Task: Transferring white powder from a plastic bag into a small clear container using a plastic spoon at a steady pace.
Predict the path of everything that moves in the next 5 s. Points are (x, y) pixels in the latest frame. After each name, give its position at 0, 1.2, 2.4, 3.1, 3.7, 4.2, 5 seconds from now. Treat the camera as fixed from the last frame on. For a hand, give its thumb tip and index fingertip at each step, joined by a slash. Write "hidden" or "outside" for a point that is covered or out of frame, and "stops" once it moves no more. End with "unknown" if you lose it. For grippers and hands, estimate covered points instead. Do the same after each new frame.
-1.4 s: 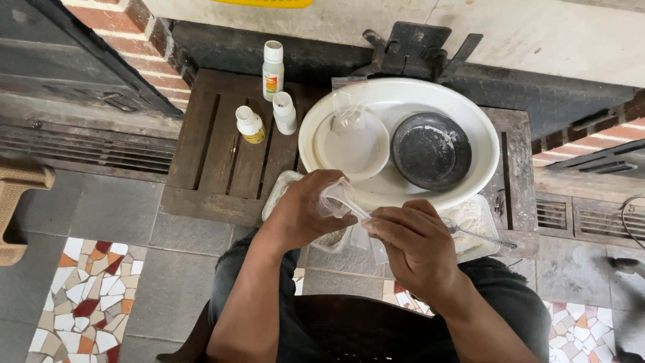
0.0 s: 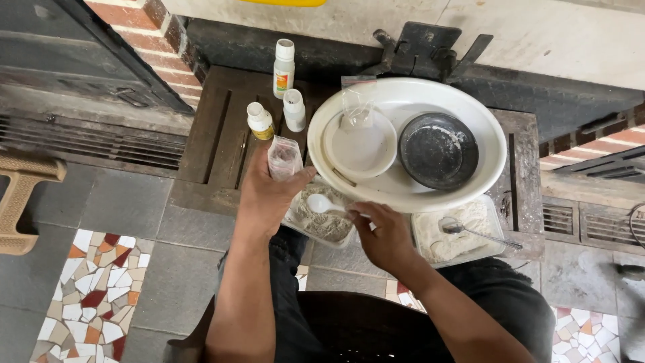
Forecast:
small clear plastic zip bag: (284, 160) (291, 162) (326, 190) (295, 165) (300, 165) (306, 170) (294, 184)
white plastic spoon: (335, 208) (340, 201) (361, 204) (350, 210) (352, 208) (345, 214) (353, 208)
left hand: (319, 170)/(292, 138) (315, 172)/(292, 147) (337, 210)/(332, 168) (315, 177)/(293, 144) (316, 182)/(297, 149) (325, 182)/(307, 150) (311, 196)/(289, 167)
right hand: (349, 213)/(348, 207) (354, 207)/(354, 204) (381, 230)/(376, 225) (373, 218)/(367, 215) (372, 221)/(367, 219) (362, 226)/(358, 224) (370, 216)/(365, 213)

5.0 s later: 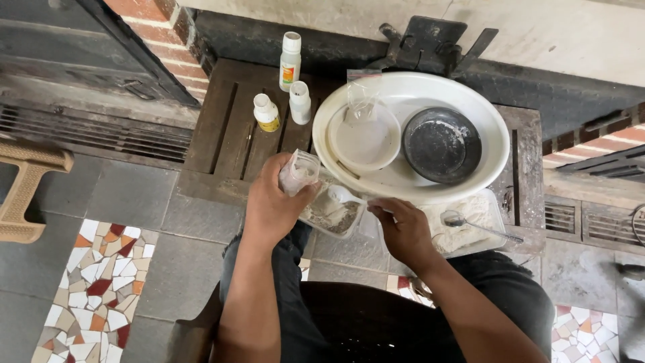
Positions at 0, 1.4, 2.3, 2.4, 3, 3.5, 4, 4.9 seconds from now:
small clear plastic zip bag: (299, 173) (323, 191) (286, 164) (287, 165) (290, 166) (288, 165) (324, 186) (300, 171)
white plastic spoon: (356, 200) (388, 201) (336, 190) (333, 189) (336, 192) (370, 187) (371, 196) (360, 210)
left hand: (315, 184)/(294, 156) (332, 206)/(323, 170) (302, 173)/(274, 146) (303, 173)/(277, 146) (304, 171)/(278, 144) (300, 176)/(278, 146) (333, 201)/(325, 164) (310, 181)/(292, 147)
right hand: (373, 207)/(368, 205) (429, 209)/(420, 204) (351, 204)/(347, 201) (346, 201)/(343, 198) (354, 198)/(348, 196) (412, 192)/(404, 188) (390, 204)/(385, 202) (375, 222)/(374, 219)

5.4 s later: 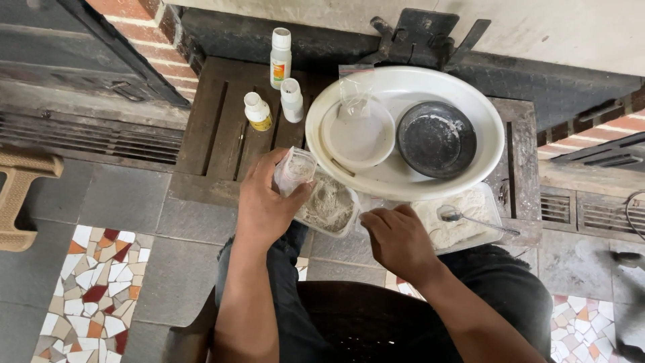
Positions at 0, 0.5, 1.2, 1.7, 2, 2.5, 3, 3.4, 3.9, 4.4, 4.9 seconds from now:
small clear plastic zip bag: (295, 171) (296, 171) (297, 172) (296, 173) (297, 173) (308, 182) (321, 193) (303, 177) stops
white plastic spoon: (357, 209) (354, 205) (350, 207) (354, 204) (358, 201) (387, 201) (354, 207) (349, 204) (357, 201) (352, 204) (361, 201)
left hand: (307, 184)/(288, 150) (307, 185)/(289, 152) (307, 186)/(290, 155) (306, 186)/(290, 155) (305, 185)/(291, 155) (318, 194)/(308, 160) (334, 206)/(325, 170) (310, 192)/(300, 159) stops
right hand: (368, 222)/(361, 221) (363, 223)/(356, 222) (360, 221)/(358, 220) (368, 216)/(363, 213) (375, 216)/(371, 213) (429, 212)/(416, 211) (375, 231)/(369, 233) (372, 215)/(367, 211) (375, 213)/(370, 210) (367, 213)/(362, 212) (385, 209)/(379, 208)

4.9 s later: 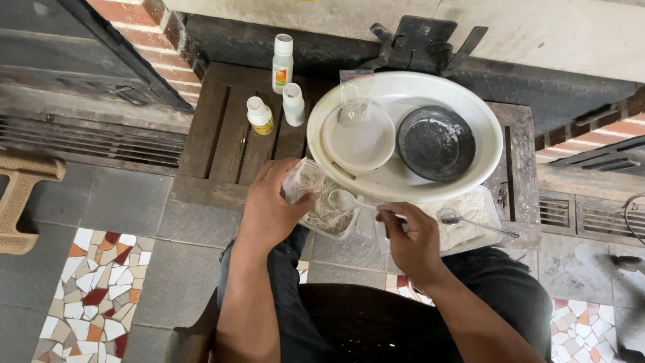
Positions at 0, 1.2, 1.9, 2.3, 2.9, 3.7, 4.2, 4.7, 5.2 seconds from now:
small clear plastic zip bag: (303, 179) (283, 169) (287, 170) (287, 171) (287, 171) (293, 173) (312, 188) (283, 169) (283, 169)
white plastic spoon: (361, 204) (358, 204) (338, 200) (338, 206) (344, 201) (371, 194) (343, 200) (334, 204) (327, 202)
left hand: (310, 196)/(300, 166) (292, 180)/(273, 153) (296, 181)/(275, 154) (296, 181)/(275, 154) (297, 182)/(277, 155) (302, 186)/(285, 156) (323, 197)/(314, 168) (296, 179)/(274, 152) (303, 182)/(277, 154)
right hand: (384, 211)/(378, 210) (384, 224)/(378, 221) (354, 217)/(350, 214) (351, 216)/(349, 213) (360, 210)/(358, 206) (410, 203)/(400, 198) (364, 224)/(358, 226) (353, 219)/(349, 216) (341, 215)/(336, 212)

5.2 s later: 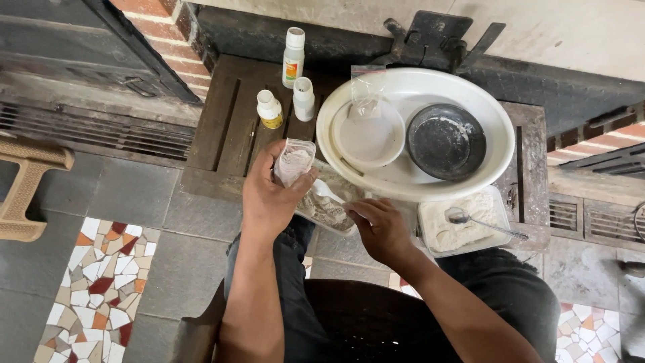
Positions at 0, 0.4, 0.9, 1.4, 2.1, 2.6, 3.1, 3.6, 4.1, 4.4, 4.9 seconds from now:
small clear plastic zip bag: (294, 162) (296, 163) (295, 165) (295, 165) (316, 175) (333, 185) (304, 169) stops
white plastic spoon: (336, 198) (334, 199) (354, 200) (352, 200) (393, 188) (357, 204) (363, 202) (356, 201) stops
left hand: (314, 175)/(288, 147) (316, 175)/(290, 150) (314, 176)/(289, 151) (313, 173)/(289, 146) (334, 187)/(317, 154) (346, 200)/(336, 164) (317, 179)/(297, 150) (324, 180)/(301, 150) stops
right hand: (349, 211)/(345, 207) (344, 209)/(342, 204) (370, 210)/(367, 207) (369, 207)/(366, 206) (434, 200)/(421, 196) (374, 229)/(370, 231) (380, 221)/(375, 216) (364, 221)/(360, 218) (364, 218)/(361, 214) (367, 214)/(364, 211) (371, 210)/(367, 207)

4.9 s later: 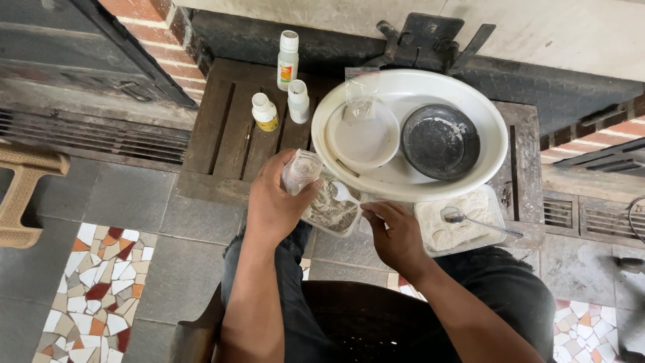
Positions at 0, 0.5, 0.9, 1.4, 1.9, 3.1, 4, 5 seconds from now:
small clear plastic zip bag: (301, 172) (302, 171) (301, 172) (306, 174) (321, 186) (338, 180) (373, 189) (400, 173)
white plastic spoon: (352, 200) (352, 199) (354, 199) (390, 195) (353, 200) hidden hidden hidden
left hand: (318, 181)/(295, 151) (318, 180)/(294, 150) (317, 180)/(293, 150) (322, 185)/(303, 152) (336, 198)/(322, 161) (354, 192)/(331, 162) (383, 211)/(358, 162) (410, 224)/(362, 163)
right hand: (365, 210)/(362, 207) (368, 207)/(363, 205) (374, 208)/(369, 204) (429, 205)/(418, 201) (377, 222)/(372, 224) (371, 218)/(372, 193) (383, 207)/(381, 210) (416, 176)/(420, 177)

